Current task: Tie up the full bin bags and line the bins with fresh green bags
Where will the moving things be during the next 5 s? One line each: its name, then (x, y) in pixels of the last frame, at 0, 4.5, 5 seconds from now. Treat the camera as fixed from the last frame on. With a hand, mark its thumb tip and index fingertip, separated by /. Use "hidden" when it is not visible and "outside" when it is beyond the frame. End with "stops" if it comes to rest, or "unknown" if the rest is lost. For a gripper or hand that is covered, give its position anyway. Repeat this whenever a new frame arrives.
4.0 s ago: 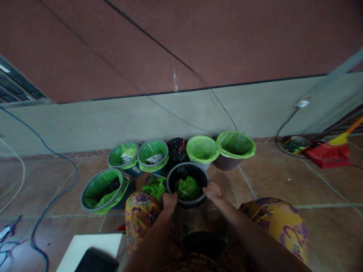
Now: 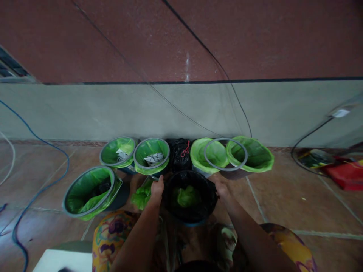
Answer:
left hand: (162, 177)/(163, 183) (166, 173)/(169, 173) (159, 186)/(160, 186)

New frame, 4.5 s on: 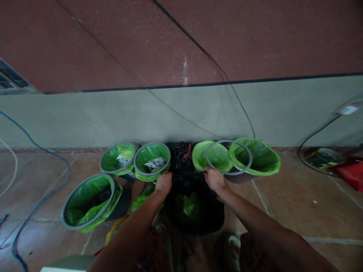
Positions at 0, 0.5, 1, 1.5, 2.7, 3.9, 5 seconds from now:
black bin bag with red drawstring: (193, 204) (192, 203) (192, 204) (196, 209) stops
left hand: (168, 180)/(171, 179) (161, 194)/(162, 195) (162, 196)/(162, 200) (175, 184)/(175, 188) (191, 179)/(193, 183) (192, 188)/(194, 191) (197, 193)/(200, 199)

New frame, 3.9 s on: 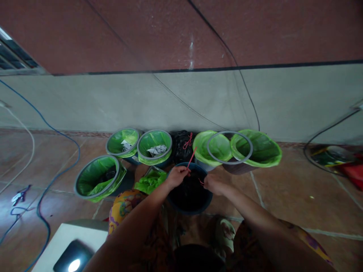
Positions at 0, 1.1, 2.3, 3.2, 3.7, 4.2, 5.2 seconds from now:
left hand: (188, 171)/(191, 174) (193, 176)/(195, 182) (194, 180)/(197, 180) (186, 175)/(187, 179) (189, 170)/(187, 177) (194, 177)/(193, 179) (189, 172)/(190, 174)

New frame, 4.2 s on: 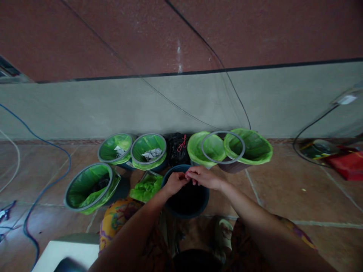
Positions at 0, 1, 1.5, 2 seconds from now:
left hand: (189, 180)/(189, 182) (184, 175)/(185, 177) (182, 174)/(183, 179) (182, 172)/(183, 178)
right hand: (188, 174)/(185, 178) (186, 182)/(187, 178) (186, 182)/(182, 178) unknown

